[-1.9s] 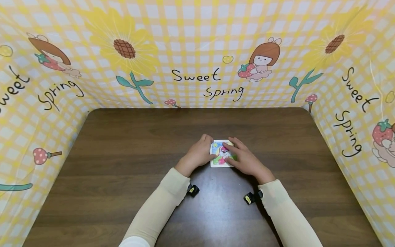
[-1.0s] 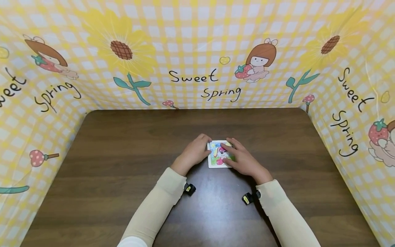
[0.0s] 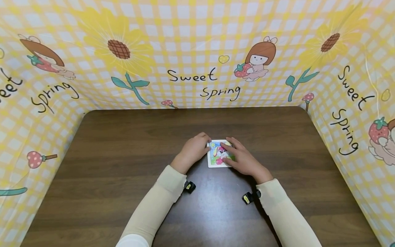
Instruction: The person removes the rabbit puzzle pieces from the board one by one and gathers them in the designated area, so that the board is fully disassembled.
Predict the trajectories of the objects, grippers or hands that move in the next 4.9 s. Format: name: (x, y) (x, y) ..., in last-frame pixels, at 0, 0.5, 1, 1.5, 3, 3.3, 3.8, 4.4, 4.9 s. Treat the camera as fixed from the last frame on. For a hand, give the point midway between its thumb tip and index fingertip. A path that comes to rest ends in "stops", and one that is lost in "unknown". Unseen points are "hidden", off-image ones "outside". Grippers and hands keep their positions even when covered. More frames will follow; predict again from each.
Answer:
blue and yellow corner puzzle piece: (213, 145) (213, 144) (213, 144) (199, 142) (167, 148) (166, 147) stops
left hand: (204, 144) (204, 144) (204, 143) (190, 141) (160, 147) (157, 146) (155, 147) (158, 144) (196, 140)

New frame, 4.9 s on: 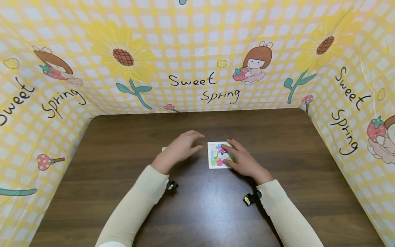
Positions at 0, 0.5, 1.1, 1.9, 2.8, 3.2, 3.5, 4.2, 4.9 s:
left hand: (196, 142) (212, 147) (213, 149) stops

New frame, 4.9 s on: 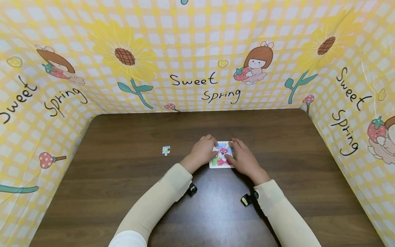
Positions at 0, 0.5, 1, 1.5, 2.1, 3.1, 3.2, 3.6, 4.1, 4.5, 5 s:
blue and red edge puzzle piece: (222, 147) (222, 147) (222, 147) (223, 146) (223, 146) (223, 146) (223, 146) (224, 145) (204, 140) (185, 146) (181, 148)
left hand: (211, 149) (210, 147) (210, 147) (210, 146) (211, 145) (212, 143) (212, 143) (212, 142) (193, 139) (175, 144) (170, 148)

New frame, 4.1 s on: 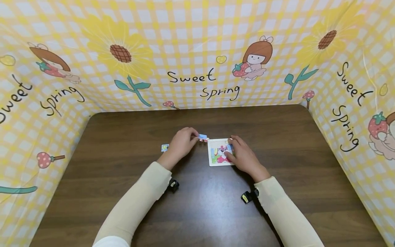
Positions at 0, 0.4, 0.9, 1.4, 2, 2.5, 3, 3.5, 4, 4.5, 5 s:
blue and red edge puzzle piece: (203, 138) (184, 144) (180, 146) stops
left hand: (192, 137) (173, 143) (169, 146) (168, 147) (184, 139) (209, 140) (218, 142) stops

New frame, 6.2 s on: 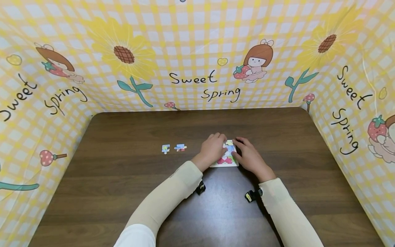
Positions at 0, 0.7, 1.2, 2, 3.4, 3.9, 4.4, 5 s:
blue corner puzzle piece with yellow patch: (230, 145) (229, 145) (229, 144) (219, 138) (195, 146) (196, 146) (195, 147) hidden
left hand: (219, 145) (219, 145) (219, 145) (209, 139) (185, 146) (185, 146) (186, 145) (206, 148)

